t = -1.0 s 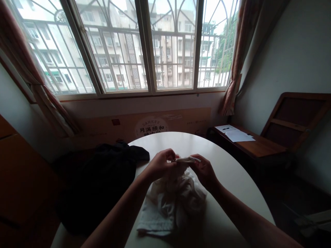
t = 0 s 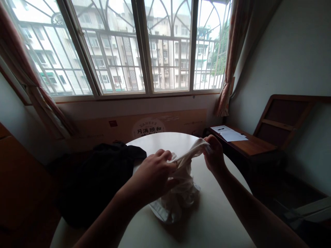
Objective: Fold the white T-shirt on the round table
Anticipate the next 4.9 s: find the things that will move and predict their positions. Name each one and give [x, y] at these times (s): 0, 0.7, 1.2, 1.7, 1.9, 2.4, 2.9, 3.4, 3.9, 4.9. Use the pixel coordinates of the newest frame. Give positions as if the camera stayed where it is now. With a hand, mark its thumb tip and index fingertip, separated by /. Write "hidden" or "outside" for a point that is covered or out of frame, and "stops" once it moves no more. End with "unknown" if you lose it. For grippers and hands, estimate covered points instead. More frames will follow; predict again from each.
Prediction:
white T-shirt: [178, 183] hidden [200, 200] [188, 198] [185, 194] [188, 196] [191, 209] [192, 218] [197, 214] [188, 202]

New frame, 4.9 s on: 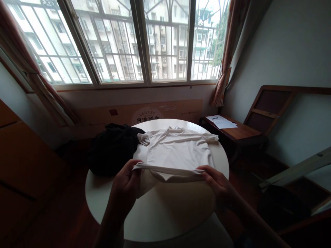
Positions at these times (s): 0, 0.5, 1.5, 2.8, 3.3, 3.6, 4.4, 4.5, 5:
white T-shirt: [177, 155] [182, 156] [179, 167] [181, 179] [180, 177] [181, 178] [180, 168] [180, 164] [177, 160]
left hand: [141, 164]/[142, 168] [159, 169]/[159, 174] [128, 175]/[130, 171] [108, 232]/[108, 239] unknown
right hand: [202, 174]/[196, 173] [170, 188]/[170, 178] [229, 180]/[220, 171] [264, 222]/[259, 227] [262, 240]/[250, 240] [257, 232]/[251, 225] [207, 132]/[206, 132] [201, 130]/[200, 129] [188, 128]/[189, 130]

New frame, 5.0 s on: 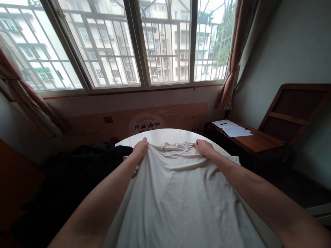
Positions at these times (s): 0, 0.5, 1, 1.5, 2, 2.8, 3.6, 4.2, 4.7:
white T-shirt: [181, 194] [178, 186] [179, 190] [182, 193] [180, 189] [179, 193] [179, 196] [180, 201] [180, 201]
left hand: [147, 143]/[146, 143] [146, 135]/[146, 136] [135, 142]/[136, 142] [127, 152]/[131, 152] [123, 142]/[126, 139] [134, 168]/[135, 164] unknown
right hand: [195, 144]/[196, 146] [194, 137]/[195, 137] [182, 140]/[180, 136] [153, 167]/[150, 159] [147, 174]/[146, 165] unknown

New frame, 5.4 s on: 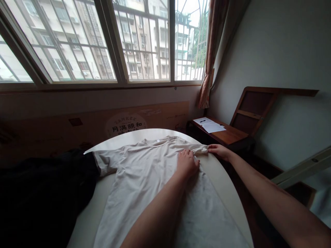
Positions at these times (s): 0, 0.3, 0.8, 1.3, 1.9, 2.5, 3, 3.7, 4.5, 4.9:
left hand: [199, 161]/[194, 153] [198, 160]/[196, 156] [198, 159]/[198, 158] [197, 160]/[198, 158] [202, 164]/[198, 153] [199, 161]/[191, 152] [202, 164]/[195, 151] [182, 144]/[186, 144] [183, 151]/[183, 145] [181, 150]/[178, 142]
right hand: [206, 151]/[205, 148] [208, 140]/[209, 139] [208, 140]/[207, 145] unknown

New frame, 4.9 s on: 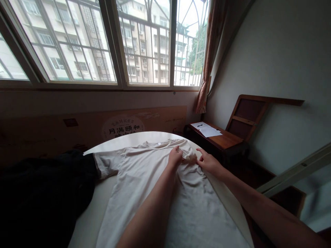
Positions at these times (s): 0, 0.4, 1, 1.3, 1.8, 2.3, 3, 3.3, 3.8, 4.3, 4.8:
white T-shirt: [163, 192] [164, 191] [163, 190] [163, 191] [167, 198] [167, 198] [164, 204] [162, 202] [163, 199] stops
left hand: [182, 153]/[179, 145] [182, 157]/[181, 152] [183, 155]/[177, 150] [189, 158]/[190, 160] [188, 158]/[182, 151] [174, 151]/[172, 146] [103, 158]/[97, 155] [101, 152]/[100, 150] [106, 146]/[103, 145] [117, 151]/[114, 143] [140, 147]/[140, 146]
right hand: [196, 162]/[196, 151] [195, 160]/[191, 151] [195, 161]/[193, 162] [192, 145]/[188, 144] [182, 148]/[180, 143] [185, 131]/[182, 127] [150, 164]/[148, 158] [150, 164]/[147, 163] [150, 164]/[146, 167] stops

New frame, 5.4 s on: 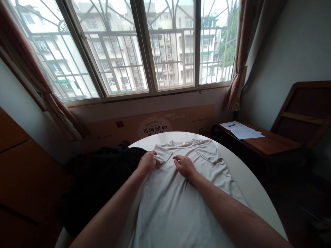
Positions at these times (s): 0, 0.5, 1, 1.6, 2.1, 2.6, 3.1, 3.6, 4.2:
white T-shirt: [186, 192] [188, 194] [189, 192] [188, 190] [188, 191] [186, 192] [189, 187] [188, 182] [187, 184]
left hand: [152, 160]/[157, 156] [152, 162]/[154, 161] [151, 161]/[154, 160] [148, 163]/[151, 163] [159, 162]/[161, 163] [159, 159]/[160, 160] [152, 146]/[153, 145] [153, 147]/[156, 146] [158, 150]/[156, 142]
right hand: [175, 160]/[172, 159] [169, 147]/[169, 148] [153, 147]/[158, 148] [156, 145]/[157, 145] [162, 151]/[165, 150] [179, 143]/[178, 140] [206, 146]/[204, 139] [208, 141]/[204, 140] [200, 139]/[199, 133]

